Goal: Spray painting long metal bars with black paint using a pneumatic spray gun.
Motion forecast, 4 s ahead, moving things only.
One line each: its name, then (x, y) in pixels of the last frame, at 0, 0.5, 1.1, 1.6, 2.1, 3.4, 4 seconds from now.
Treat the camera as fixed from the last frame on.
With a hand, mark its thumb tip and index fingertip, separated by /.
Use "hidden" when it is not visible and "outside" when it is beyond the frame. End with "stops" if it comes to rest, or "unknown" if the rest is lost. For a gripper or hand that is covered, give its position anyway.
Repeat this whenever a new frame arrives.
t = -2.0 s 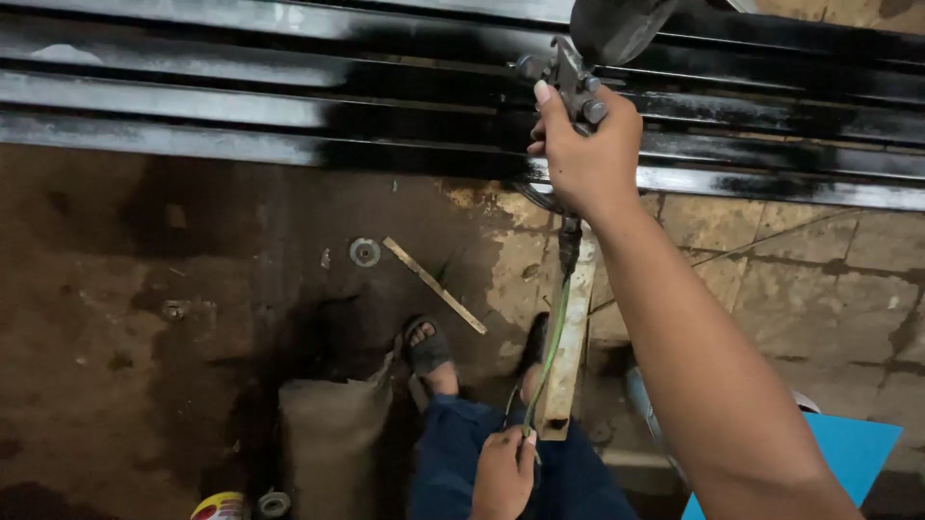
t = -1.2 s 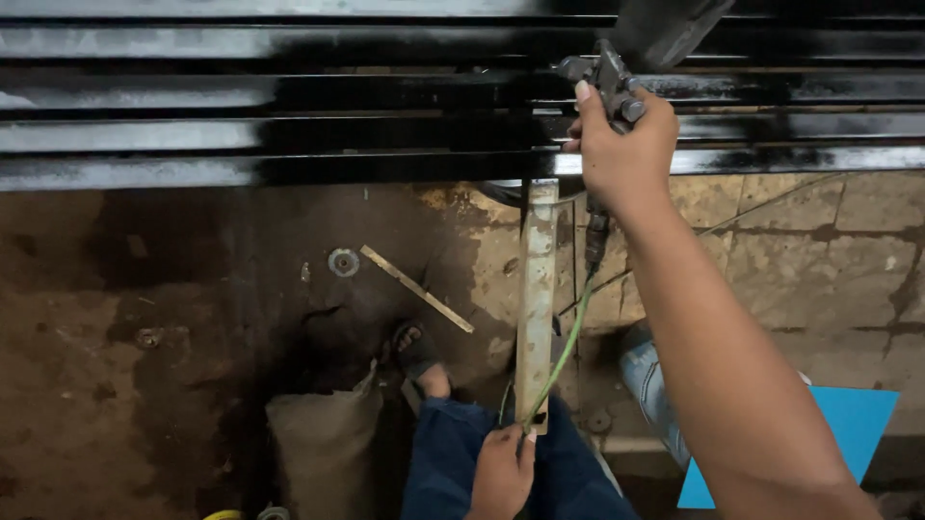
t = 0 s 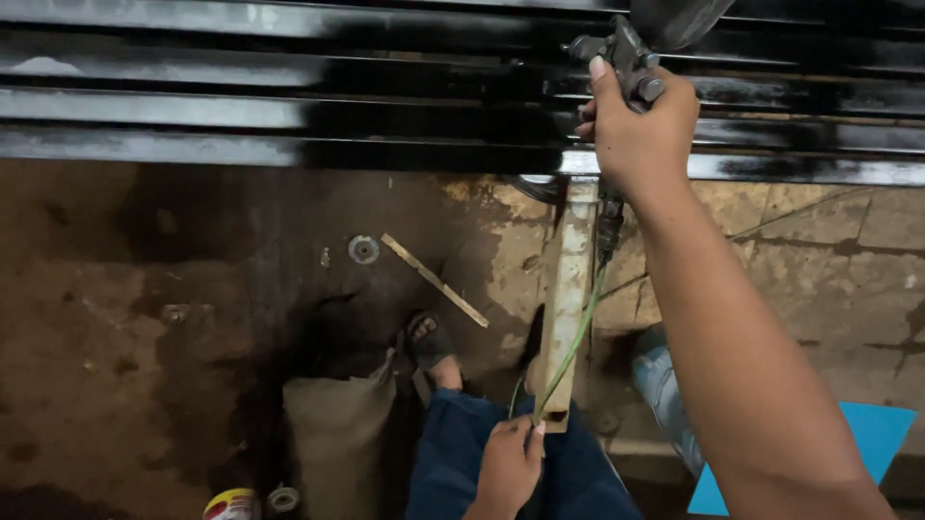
metal spray gun with black paint cup: (629, 56) (566, 50) (479, 45) (421, 43) (406, 45) (684, 71) (715, 50)
green air hose: (572, 351) (555, 345) (526, 341) (512, 341) (506, 337) (583, 353) (589, 337)
left hand: (543, 423)/(535, 440) (530, 420)/(524, 425) (510, 417)/(502, 441) (500, 414)/(490, 440) (495, 413)/(494, 428) (548, 423)/(541, 446) (556, 414)/(544, 410)
right hand: (598, 59)/(594, 93) (535, 55)/(537, 83) (452, 53)/(459, 91) (394, 55)/(407, 91) (376, 56)/(388, 88) (655, 74)/(651, 101) (681, 46)/(678, 81)

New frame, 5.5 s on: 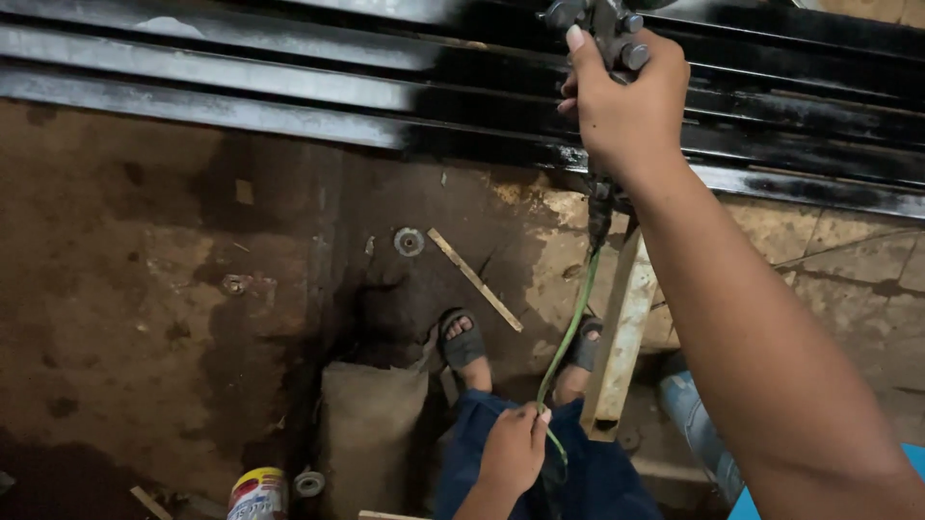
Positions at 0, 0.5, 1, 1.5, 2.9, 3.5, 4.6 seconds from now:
metal spray gun with black paint cup: (611, 29) (589, 21) (650, 28) (727, 40) (884, 46) (766, 26) (614, 4)
green air hose: (568, 335) (555, 326) (569, 329) (596, 335) (652, 340) (610, 331) (560, 320)
left hand: (546, 413)/(537, 434) (539, 404)/(532, 424) (550, 407)/(540, 428) (570, 411)/(558, 436) (609, 415)/(594, 429) (573, 412)/(561, 427) (544, 402)/(536, 417)
right hand: (575, 32)/(577, 74) (555, 23)/(551, 59) (615, 27)/(610, 61) (689, 39)/(686, 68) (845, 42)/(826, 77) (727, 21)/(721, 58) outside/(567, 19)

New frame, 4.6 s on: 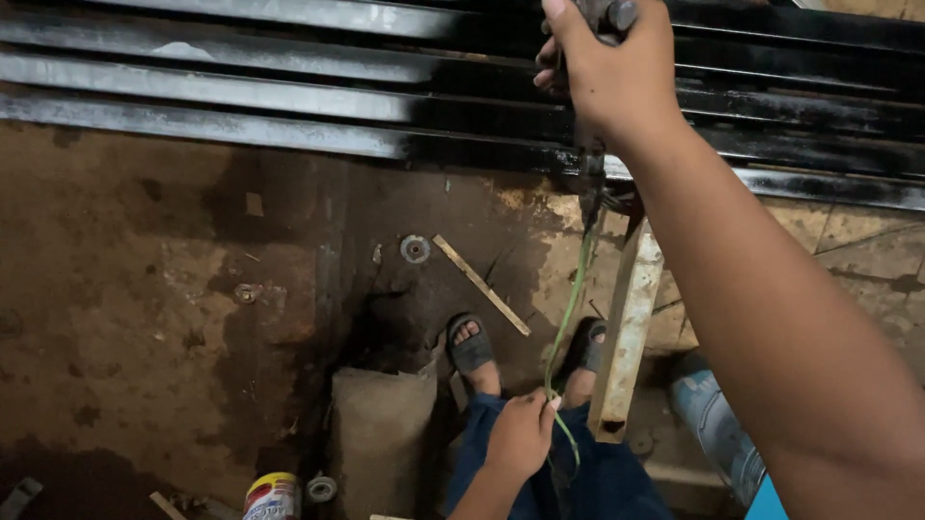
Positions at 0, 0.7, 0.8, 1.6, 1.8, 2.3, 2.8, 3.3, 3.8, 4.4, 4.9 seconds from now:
metal spray gun with black paint cup: (598, 12) (647, 15) (665, 21) (806, 24) (849, 36) (915, 50) (829, 47) (743, 35) (652, 28) (628, 25) (717, 30)
green air hose: (565, 321) (578, 314) (586, 317) (637, 319) (658, 318) (688, 330) (663, 333) (633, 325) (602, 319) (584, 312) (613, 316)
left hand: (551, 403)/(544, 418) (569, 398)/(553, 423) (579, 399)/(562, 424) (606, 403)/(591, 422) (624, 411)/(610, 425) (643, 418)/(630, 431) (621, 424)/(608, 413) (604, 416)/(588, 439) (582, 410)/(570, 430) (570, 405)/(563, 420) (593, 409)/(580, 428)
right hand: outside/(555, 28) outside/(613, 16) outside/(629, 16) (774, 11)/(772, 30) (807, 16)/(811, 37) (875, 24)/(870, 61) (784, 30)/(780, 59) (700, 20)/(717, 18) (606, 10)/(614, 29) (587, 14)/(602, 11) (678, 18)/(676, 47)

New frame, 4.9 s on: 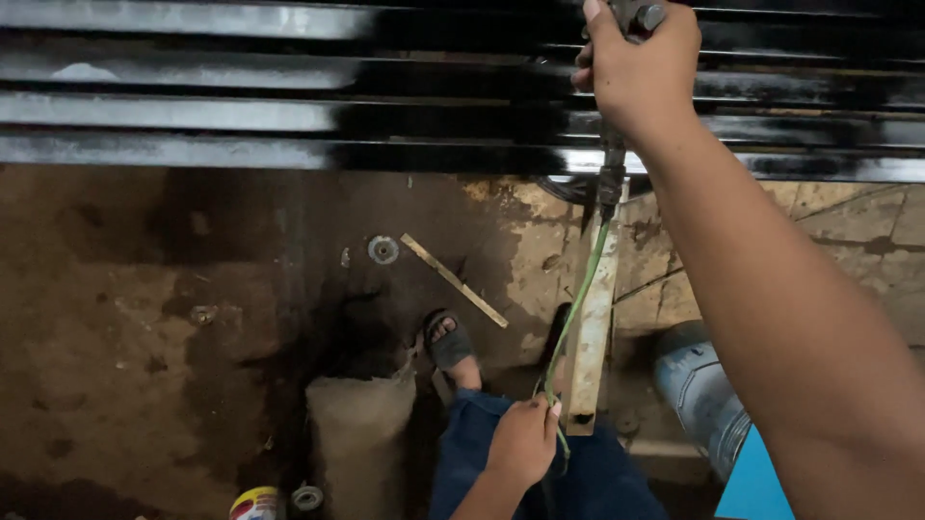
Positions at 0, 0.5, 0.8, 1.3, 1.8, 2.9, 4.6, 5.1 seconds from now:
metal spray gun with black paint cup: (633, 12) (755, 19) (809, 35) (782, 16) (632, 8) (631, 81) outside hidden
green air hose: (575, 309) (627, 322) (635, 321) (616, 323) (582, 319) (591, 349) hidden outside
left hand: (558, 406)/(548, 426) (591, 418)/(578, 432) (596, 421)/(582, 429) (586, 410)/(568, 415) (565, 408)/(553, 408) (566, 433)/(551, 441) unknown
right hand: (592, 1)/(594, 32) (718, 24)/(713, 59) (775, 35)/(764, 59) (747, 19)/(741, 47) (595, 20)/(596, 61) (598, 93)/(598, 125) outside unknown

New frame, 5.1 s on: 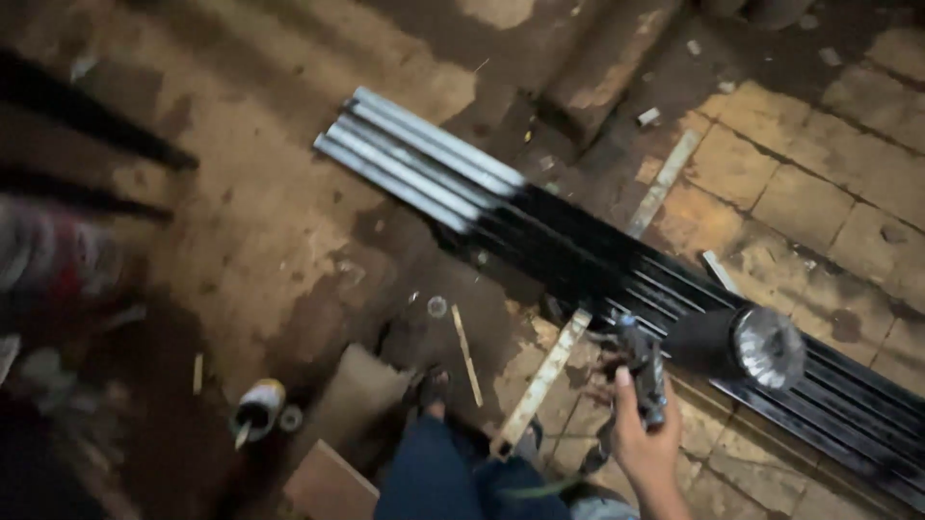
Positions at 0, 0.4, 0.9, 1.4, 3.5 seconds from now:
metal spray gun with black paint cup: (650, 357) (602, 359) (531, 316) (553, 328) (396, 167)
green air hose: (538, 491) (510, 519) (436, 471) (464, 483) hidden
right hand: (625, 375)/(626, 367) (575, 380)/(573, 362) (505, 337)/(504, 324) (531, 344)/(526, 335) (367, 177)/(388, 180)

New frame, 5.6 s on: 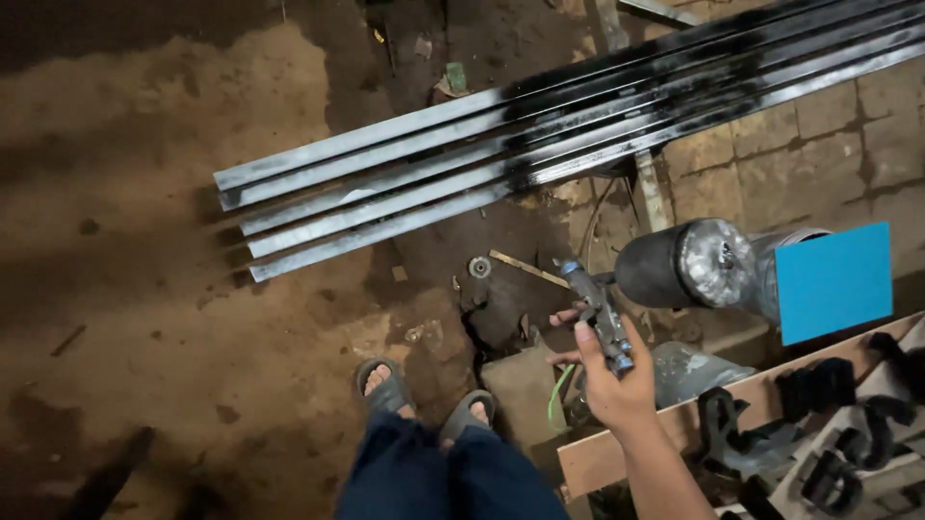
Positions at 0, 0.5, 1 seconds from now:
metal spray gun with black paint cup: (607, 300) (583, 315) (531, 269)
green air hose: (556, 391) (540, 404) (511, 370)
right hand: (581, 330)/(603, 310) (556, 330)/(562, 327) (506, 277)/(504, 265)

